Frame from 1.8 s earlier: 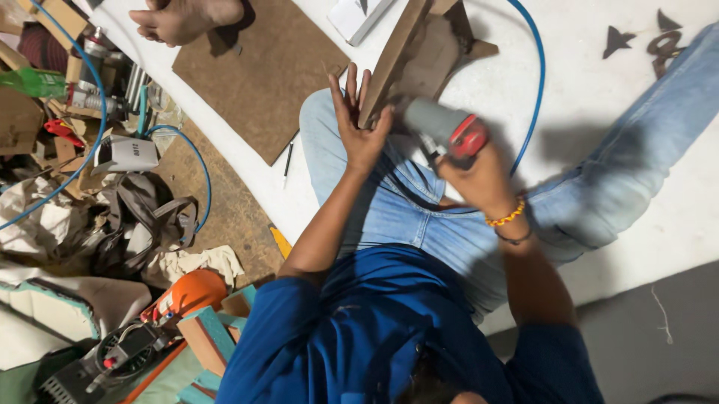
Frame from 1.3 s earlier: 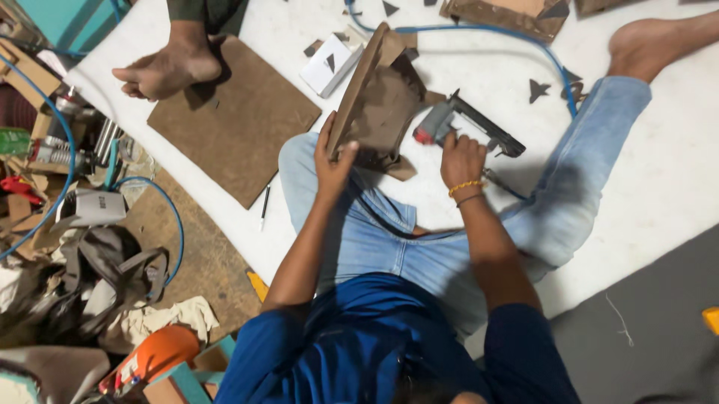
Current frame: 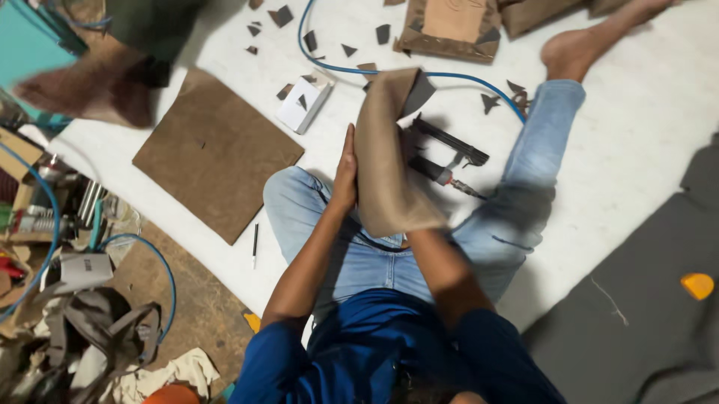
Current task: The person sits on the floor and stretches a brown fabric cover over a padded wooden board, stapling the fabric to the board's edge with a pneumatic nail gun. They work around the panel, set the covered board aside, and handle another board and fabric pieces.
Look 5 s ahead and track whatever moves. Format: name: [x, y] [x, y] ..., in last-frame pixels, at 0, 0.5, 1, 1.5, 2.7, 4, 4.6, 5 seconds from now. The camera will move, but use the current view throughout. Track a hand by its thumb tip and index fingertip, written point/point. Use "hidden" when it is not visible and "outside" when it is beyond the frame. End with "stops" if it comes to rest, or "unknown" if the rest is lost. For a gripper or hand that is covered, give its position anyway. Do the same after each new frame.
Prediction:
board covered in brown fabric: [391, 151] [379, 178] [379, 198] [381, 209] [341, 149] [350, 147] [373, 138] [373, 137]
left hand: [344, 148]/[353, 125] [354, 132]/[363, 115] [390, 188]/[399, 178] [391, 199]/[397, 197] [341, 152]/[350, 94] [349, 147]/[401, 108] [394, 128]/[385, 107] [387, 122]/[381, 110]
right hand: [375, 131]/[376, 113] [369, 160]/[366, 148] [421, 187]/[416, 189] [423, 184]/[431, 199] [395, 78]/[388, 108] [381, 146]/[378, 158] [382, 141]/[371, 140] [404, 166]/[417, 161]

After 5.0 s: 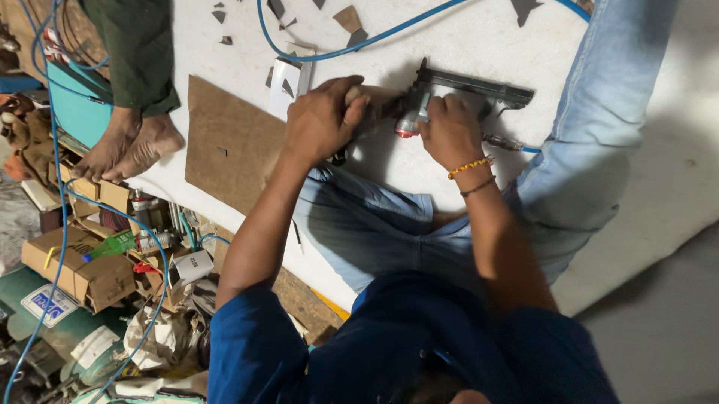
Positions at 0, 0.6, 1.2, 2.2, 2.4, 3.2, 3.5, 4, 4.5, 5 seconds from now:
grey and red pneumatic nail gun: [455, 107] [436, 103] [392, 131] [405, 105] [414, 112] [398, 103] [398, 103] [398, 103] [398, 103] [417, 101]
board covered in brown fabric: [354, 121] [338, 112] [330, 120] [305, 107] [305, 104] [368, 122] [355, 122] [328, 139] [315, 130] [320, 114]
left hand: [363, 99]/[358, 81] [352, 73]/[341, 57] [348, 84]/[344, 59] [294, 59]/[270, 36] [299, 102]/[272, 47] [381, 132]/[349, 58] [320, 56]/[342, 38] [343, 72]/[328, 14] [312, 96]/[299, 50] [313, 112]/[304, 57]
right hand: [419, 124]/[433, 114] [427, 126]/[444, 102] [379, 159]/[391, 138] [404, 127]/[400, 115] [410, 133]/[408, 130] [403, 33]/[390, 52] [376, 36]/[356, 55] [346, 38]/[328, 27] [324, 42]/[317, 54] [383, 116]/[397, 104]

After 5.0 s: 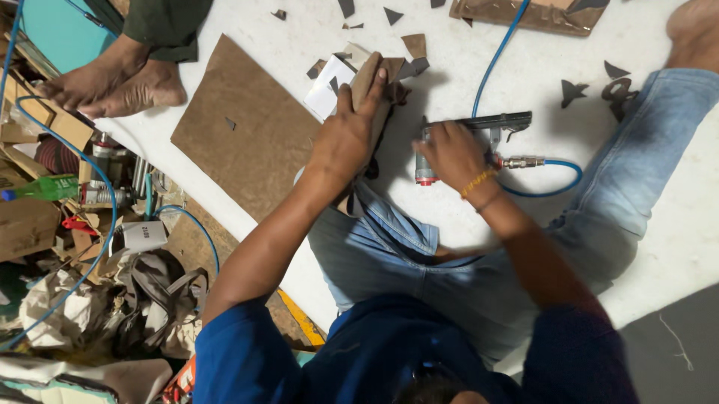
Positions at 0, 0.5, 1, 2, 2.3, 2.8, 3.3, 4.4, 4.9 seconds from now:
grey and red pneumatic nail gun: [463, 144] [442, 122] [420, 101] [413, 88] [457, 143] [467, 157] [467, 157] [456, 154] [404, 118]
board covered in brown fabric: [371, 126] [368, 121] [362, 124] [358, 114] [361, 116] [394, 124] [370, 120] [351, 116] [340, 118]
left hand: [362, 120]/[379, 68] [350, 113]/[377, 61] [350, 112]/[365, 82] [344, 108]/[362, 91] [363, 127]/[332, 57] [394, 160]/[373, 90] [343, 76]/[369, 64] [331, 139]/[345, 91] [322, 137]/[334, 94]
right hand: [418, 144]/[434, 138] [450, 146]/[457, 128] [424, 121]/[427, 102] [426, 117]/[439, 100] [447, 158]/[446, 148] [410, 78]/[390, 83] [378, 91]/[367, 96] [443, 189]/[450, 170] [408, 140]/[410, 121]

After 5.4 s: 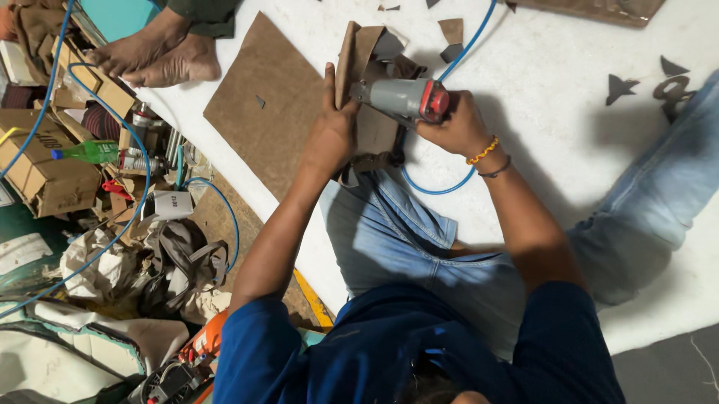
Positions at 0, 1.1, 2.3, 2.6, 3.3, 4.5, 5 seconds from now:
grey and red pneumatic nail gun: [402, 103] [499, 145] [499, 145] [499, 145] [513, 131] [413, 167] [491, 143]
board covered in brown fabric: [366, 103] [388, 90] [396, 94] [382, 99] [385, 88] [384, 83] [392, 86]
left hand: [350, 115]/[362, 97] [388, 168]/[354, 113] [371, 176]/[356, 114] [354, 160]/[340, 123] [369, 143]/[347, 115] [368, 149]/[341, 113] [389, 146]/[349, 103]
right hand: [418, 121]/[425, 113] [396, 156]/[399, 164] [390, 165]/[391, 155] [373, 164]/[369, 164] [502, 149]/[508, 143] [422, 185]/[428, 177] [494, 152]/[489, 147]

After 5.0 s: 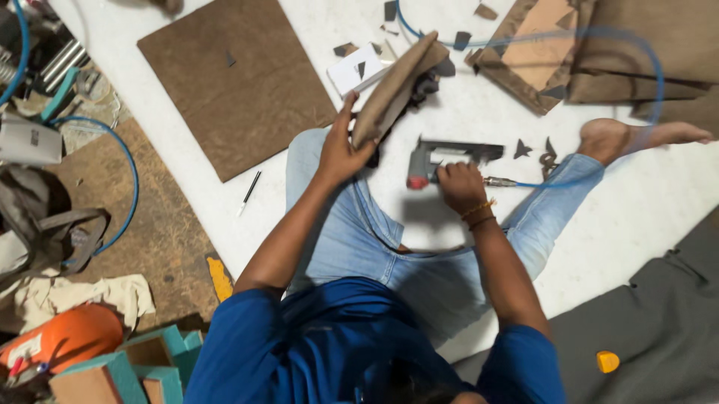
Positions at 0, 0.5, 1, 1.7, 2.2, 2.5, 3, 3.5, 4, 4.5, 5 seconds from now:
grey and red pneumatic nail gun: [447, 164] [462, 168] [462, 168] [462, 168] [462, 168] [462, 168] [462, 168] [456, 171] [439, 148] [411, 136] [401, 154]
board covered in brown fabric: [395, 90] [421, 109] [411, 112] [416, 116] [412, 114] [415, 106] [404, 93] [405, 96] [405, 95] [402, 86] [407, 91]
left hand: [374, 141]/[350, 91] [413, 169]/[393, 116] [404, 171]/[381, 109] [375, 132]/[380, 98] [396, 162]/[403, 134] [391, 151]/[390, 121] [350, 131]/[369, 104] [349, 139]/[371, 112] [346, 135]/[368, 115] [344, 137]/[361, 120] [350, 132]/[361, 83]
right hand: [444, 173]/[442, 168] [429, 128]/[409, 144] [414, 134]/[393, 147] [417, 142]/[398, 153] [402, 143]/[384, 145] [389, 136]/[373, 143] [363, 121]/[356, 135] [430, 201]/[442, 187] [425, 169]/[435, 153] [401, 156]/[413, 145] [393, 174]/[398, 168]

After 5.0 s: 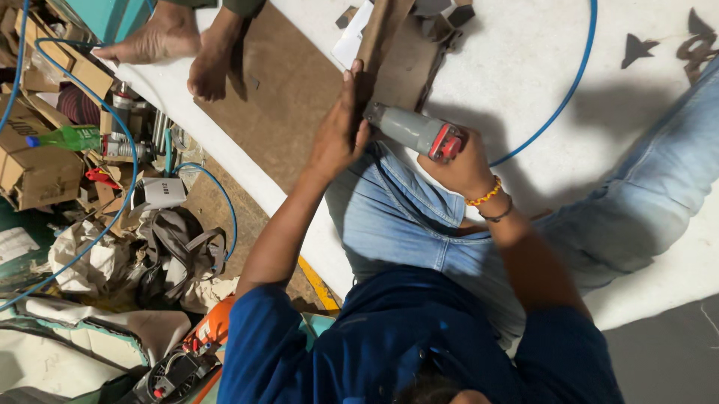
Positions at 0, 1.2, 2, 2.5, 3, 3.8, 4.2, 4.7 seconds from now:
grey and red pneumatic nail gun: [416, 132] [416, 151] [534, 117] [550, 123] stops
board covered in brown fabric: [395, 58] [384, 73] [379, 65] [360, 76] [440, 134] outside stops
left hand: [361, 121]/[342, 71] [377, 119]/[324, 82] [395, 124]/[336, 71] [334, 105]/[324, 91] [386, 137]/[394, 126] [416, 146]/[422, 130] [430, 162]/[432, 149] [314, 186]/[307, 181]
right hand: [422, 152]/[428, 142] [416, 173]/[418, 151] [531, 142]/[528, 141] [540, 143]/[545, 136] [499, 186]/[504, 160] [539, 45]/[523, 35] [553, 185]/[558, 169] [625, 166]/[646, 152]

